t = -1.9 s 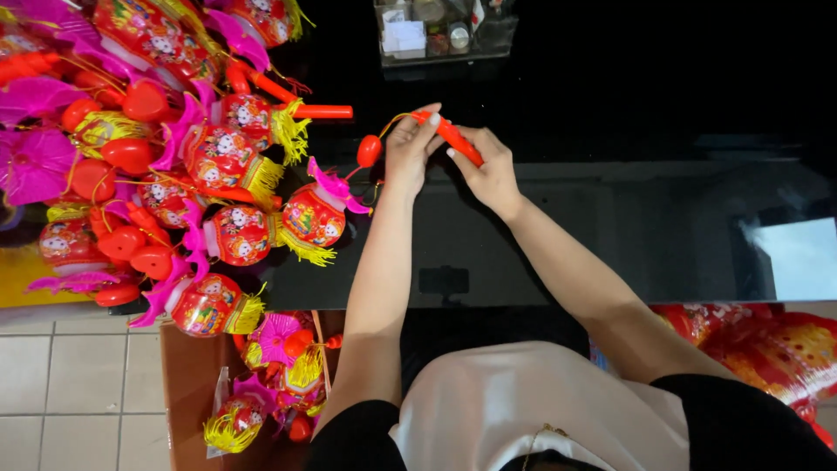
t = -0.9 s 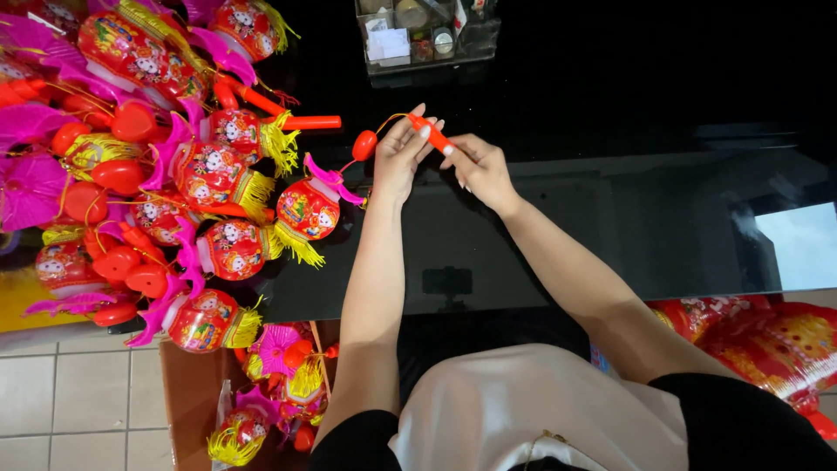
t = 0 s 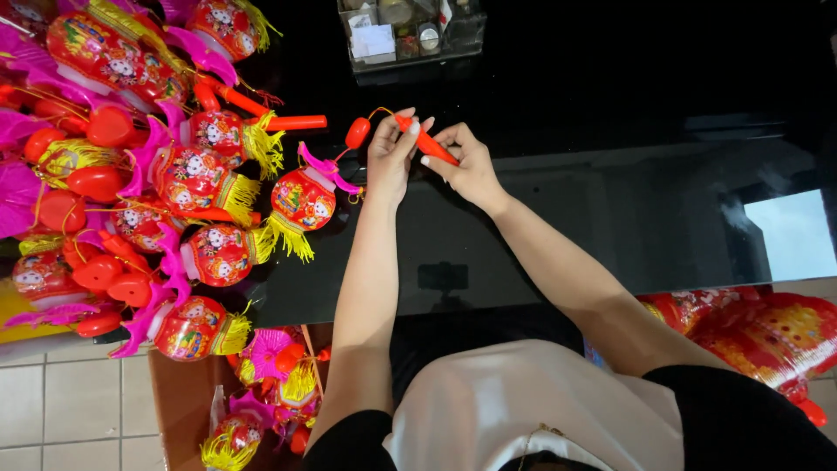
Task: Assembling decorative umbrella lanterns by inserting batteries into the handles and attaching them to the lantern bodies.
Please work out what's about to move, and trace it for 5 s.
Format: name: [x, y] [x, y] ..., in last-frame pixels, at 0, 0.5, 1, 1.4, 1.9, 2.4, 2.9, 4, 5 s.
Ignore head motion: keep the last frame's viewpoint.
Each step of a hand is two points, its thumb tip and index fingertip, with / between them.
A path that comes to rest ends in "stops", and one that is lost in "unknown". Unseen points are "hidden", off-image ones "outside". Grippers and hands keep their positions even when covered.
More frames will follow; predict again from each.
red lantern with pink top and yellow tassel: [303, 199] [303, 199] [303, 199] [303, 199] [343, 172] [382, 154] [411, 164] [403, 177] [403, 175]
red tube lantern handle: [429, 144] [431, 141] [438, 151] [434, 141] [453, 131] [464, 119] [452, 127] [439, 148] [436, 151]
left hand: [416, 126]/[411, 109] [423, 129]/[412, 106] [425, 138]/[418, 108] [428, 133]/[419, 110] [396, 165]/[371, 144] [371, 140]/[371, 129] [401, 190]/[413, 153] [385, 200]/[413, 162] [386, 197]/[413, 166]
right hand: [426, 157]/[433, 139] [430, 151]/[440, 132] [446, 142]/[431, 151] [429, 151]/[427, 141] [453, 130]/[438, 123] [470, 111]/[455, 141] [460, 118]/[451, 154] [444, 134]/[441, 171] [437, 135]/[434, 168]

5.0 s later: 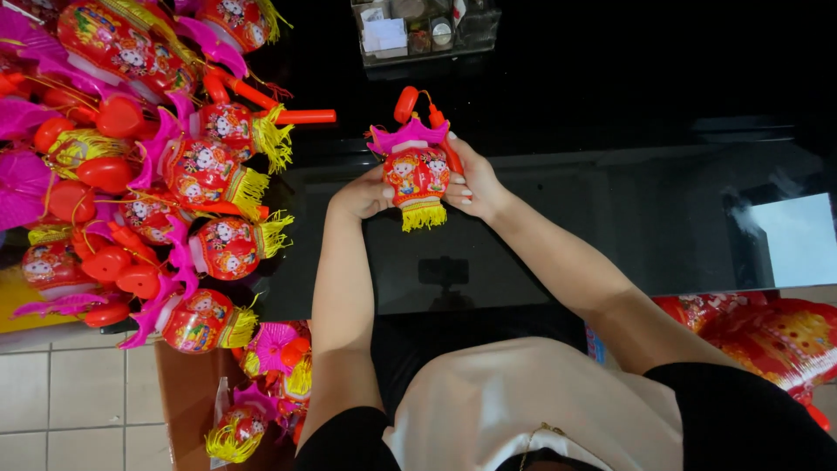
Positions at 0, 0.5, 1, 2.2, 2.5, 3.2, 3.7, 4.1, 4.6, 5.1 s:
red lantern with pink top and yellow tassel: [417, 174] [415, 173] [416, 174] [419, 167] [419, 168] [425, 190] [456, 269] [472, 289] [415, 216] [342, 197]
red tube lantern handle: [449, 149] [450, 155] [448, 145] [463, 154] [464, 155] [465, 191] [502, 246] [512, 261] [465, 188] [459, 165]
left hand: [397, 195]/[424, 164] [397, 195]/[424, 165] [397, 194]/[422, 164] [398, 182]/[417, 156] [403, 184]/[419, 157] [417, 205]/[418, 181] [445, 270]/[439, 246] [457, 295]/[458, 284] [406, 208]/[404, 210] [400, 221]/[373, 198]
right hand: [450, 133]/[446, 166] [447, 131]/[443, 163] [448, 132]/[445, 167] [461, 129]/[451, 161] [465, 139]/[452, 154] [459, 183]/[445, 178] [485, 243]/[487, 239] [500, 272]/[503, 263] [461, 182]/[446, 179] [460, 157]/[448, 150]

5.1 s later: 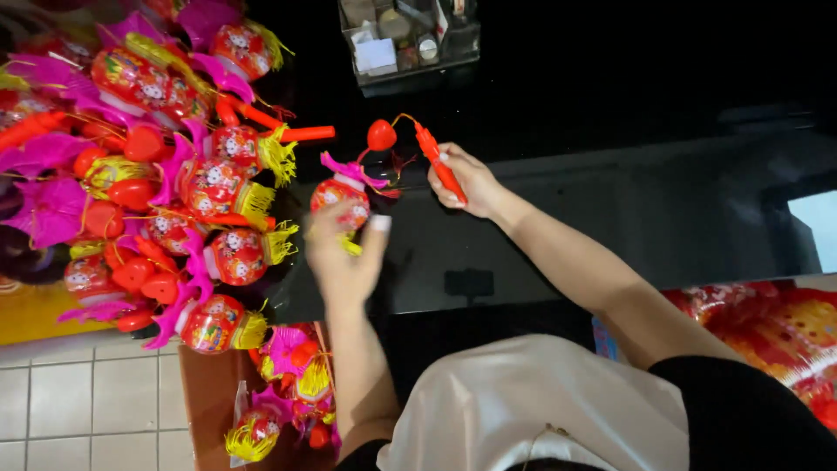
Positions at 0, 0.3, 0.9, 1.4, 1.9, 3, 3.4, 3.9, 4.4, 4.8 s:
red tube lantern handle: [441, 165] [444, 152] [435, 146] [428, 145] [430, 139] [434, 131] [436, 136] stops
left hand: [379, 219]/[352, 199] [437, 133]/[432, 118] [436, 147]/[437, 127] [409, 132]/[419, 119] [402, 129]/[409, 115] [402, 125]/[406, 114] [405, 124]/[409, 114] [404, 124]/[409, 116] [402, 122]/[408, 118] [401, 120]/[408, 125]
right hand: [440, 157]/[430, 151] [444, 151]/[433, 141] [436, 154]/[438, 158] [441, 157]/[435, 160] [443, 147]/[440, 135] [454, 137]/[460, 133] [453, 139]/[459, 138] [451, 140]/[451, 144] [450, 139]/[453, 140] [453, 138]/[457, 159]

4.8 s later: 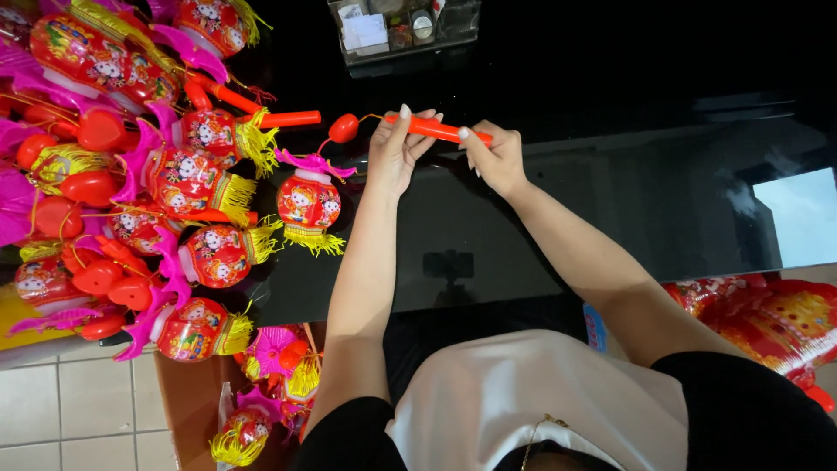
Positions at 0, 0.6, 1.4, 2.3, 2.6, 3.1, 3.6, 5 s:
red tube lantern handle: [441, 130] [442, 125] [426, 160] [421, 132] [422, 135] [433, 119] [399, 136] [408, 137]
blue and white battery: hidden hidden [403, 141] [412, 139] [415, 135] [419, 127] [423, 120] [423, 120]
left hand: [405, 108]/[411, 114] [395, 108]/[411, 104] [384, 111]/[402, 106] [389, 112]/[406, 108] [379, 114]/[397, 101] [372, 106]/[385, 103] [357, 110]/[377, 105] [370, 117]/[381, 105]
right hand: [461, 129]/[464, 152] [458, 134]/[463, 124] [419, 168]/[422, 147] [399, 149]/[410, 116] [412, 142]/[410, 110] [418, 122]/[426, 81] [423, 163]/[419, 156] [420, 155]/[423, 134]

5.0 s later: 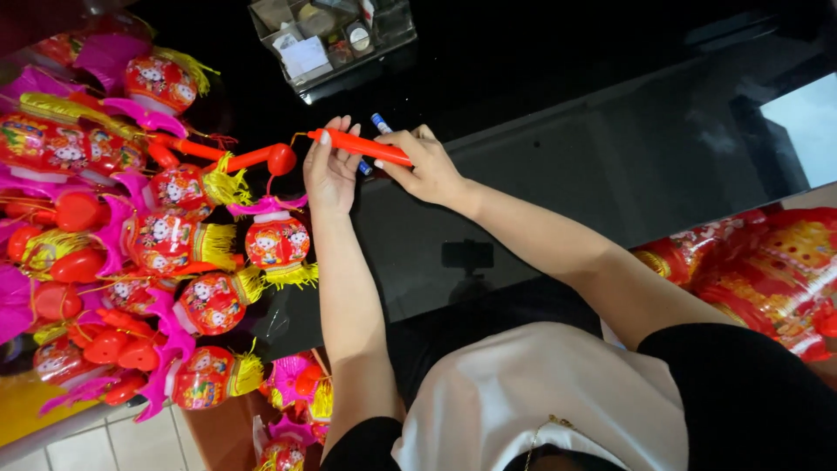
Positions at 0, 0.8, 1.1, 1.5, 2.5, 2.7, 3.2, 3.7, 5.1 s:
left hand: [326, 134]/[336, 120] [327, 136]/[328, 115] [335, 136]/[329, 118] [335, 138]/[325, 122] [338, 138]/[327, 119] [337, 138]/[326, 115] [341, 139]/[329, 116] [340, 139]/[325, 117] [342, 146]/[327, 120]
right hand: [379, 162]/[376, 141] [378, 156]/[379, 148] [382, 153]/[381, 146] [382, 151]/[380, 156] [386, 150]/[388, 143] [378, 158]/[387, 148] [378, 159]/[388, 164] [383, 148]/[380, 159] [384, 149]/[380, 159]

